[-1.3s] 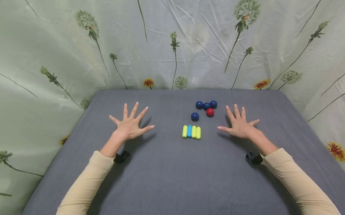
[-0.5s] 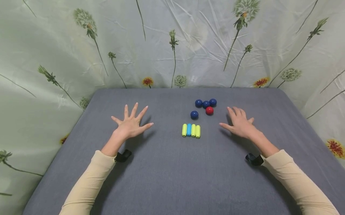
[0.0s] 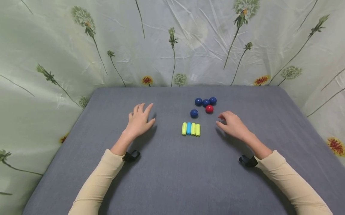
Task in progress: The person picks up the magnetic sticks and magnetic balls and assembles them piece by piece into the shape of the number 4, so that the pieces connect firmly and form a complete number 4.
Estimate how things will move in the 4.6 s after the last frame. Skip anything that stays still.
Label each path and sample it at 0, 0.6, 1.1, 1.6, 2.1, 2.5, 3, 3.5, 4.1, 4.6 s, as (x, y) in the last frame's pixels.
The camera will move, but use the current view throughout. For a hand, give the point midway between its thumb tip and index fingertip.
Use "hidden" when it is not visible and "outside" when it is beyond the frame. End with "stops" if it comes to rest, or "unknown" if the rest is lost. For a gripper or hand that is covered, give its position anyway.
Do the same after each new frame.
dark blue magnetic ball: (194, 113) (194, 113) (194, 113) (194, 113) (194, 113) (195, 114) (189, 115) (186, 114) (182, 114) (180, 114)
yellow magnetic stick: (198, 130) (198, 130) (198, 130) (198, 130) (198, 130) (199, 129) (200, 127) (200, 119) (194, 116) (191, 115)
left hand: (152, 111) (161, 109) (170, 110) (180, 111) (193, 112) (196, 114) (191, 113) (185, 112) (182, 113) (179, 112)
right hand: (217, 121) (210, 122) (205, 125) (200, 127) (198, 129) (199, 130) (201, 129) (197, 119) (191, 117) (187, 116)

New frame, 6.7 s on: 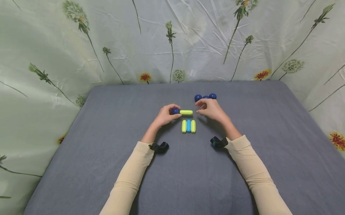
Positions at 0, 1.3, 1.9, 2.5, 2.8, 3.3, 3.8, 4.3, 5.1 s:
red magnetic ball: hidden (209, 106) (209, 106) (210, 108) (210, 108) (208, 108) (204, 110) (202, 110) (197, 112)
right hand: (195, 108) (208, 103) (207, 105) (208, 107) (208, 108) (205, 108) (202, 110) (199, 111) (195, 112)

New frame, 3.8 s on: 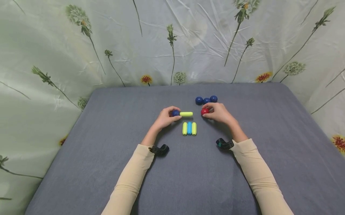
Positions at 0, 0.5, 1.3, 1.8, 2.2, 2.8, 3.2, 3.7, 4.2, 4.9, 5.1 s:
dark blue magnetic ball: (176, 113) (176, 113) (176, 113) (175, 112) (173, 107) (173, 105) (174, 105) (171, 105) (172, 106) (176, 106) (176, 106)
yellow magnetic stick: (186, 114) (186, 113) (186, 113) (185, 113) (182, 111) (180, 111) (180, 112) (177, 112) (176, 114) stops
red magnetic ball: (205, 112) (203, 112) (198, 114) (195, 113) (191, 116) (187, 117) (185, 119) (181, 120) (179, 123) stops
light blue magnetic stick: (189, 128) (189, 128) (189, 128) (189, 128) (189, 128) (189, 128) (189, 128) (189, 128) (189, 128) (196, 137) (200, 137)
yellow magnetic stick: (194, 128) (194, 128) (194, 128) (194, 128) (194, 128) (194, 128) (194, 128) (194, 128) (194, 128) (202, 137) (206, 137)
left hand: (179, 114) (179, 114) (179, 114) (177, 111) (174, 106) (173, 102) (174, 102) (172, 102) (172, 103) (174, 102) (175, 102)
right hand: (202, 112) (200, 113) (195, 114) (193, 114) (190, 116) (186, 117) (184, 120) (182, 125) (183, 128) (187, 129) (188, 129)

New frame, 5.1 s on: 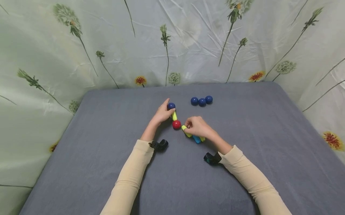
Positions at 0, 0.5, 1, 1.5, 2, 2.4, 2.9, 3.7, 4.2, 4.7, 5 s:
yellow magnetic stick: (202, 139) (210, 135) stops
left hand: (170, 103) (173, 106) (174, 106) (174, 106) (173, 106) (174, 107) (175, 110) (180, 128) stops
right hand: (184, 130) (185, 127) (183, 126) (181, 126) (186, 128) (186, 127) (186, 127) (186, 127) (186, 127) (193, 121) (198, 114)

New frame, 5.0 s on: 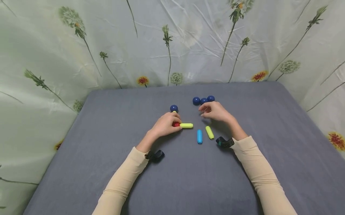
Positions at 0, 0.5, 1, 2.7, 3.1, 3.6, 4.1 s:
dark blue magnetic ball: (211, 99) (211, 99) (211, 99) (211, 112) (207, 116) (204, 119) (200, 121)
right hand: (199, 114) (210, 101) (210, 97) (210, 112) (207, 116) (204, 119) (200, 122)

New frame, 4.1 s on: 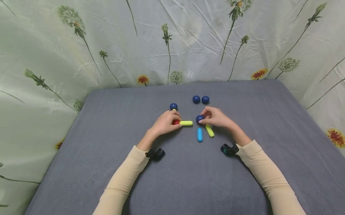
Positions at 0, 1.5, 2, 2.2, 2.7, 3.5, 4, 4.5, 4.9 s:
light blue magnetic stick: (200, 135) (200, 135) (200, 135) (200, 135) (200, 135) (200, 135) (202, 135) (204, 127) (203, 120)
dark blue magnetic ball: (200, 119) (195, 122) stops
right hand: (200, 120) (193, 122) (193, 122) (197, 120) (199, 125) (198, 133) (199, 132) (200, 122) (201, 115)

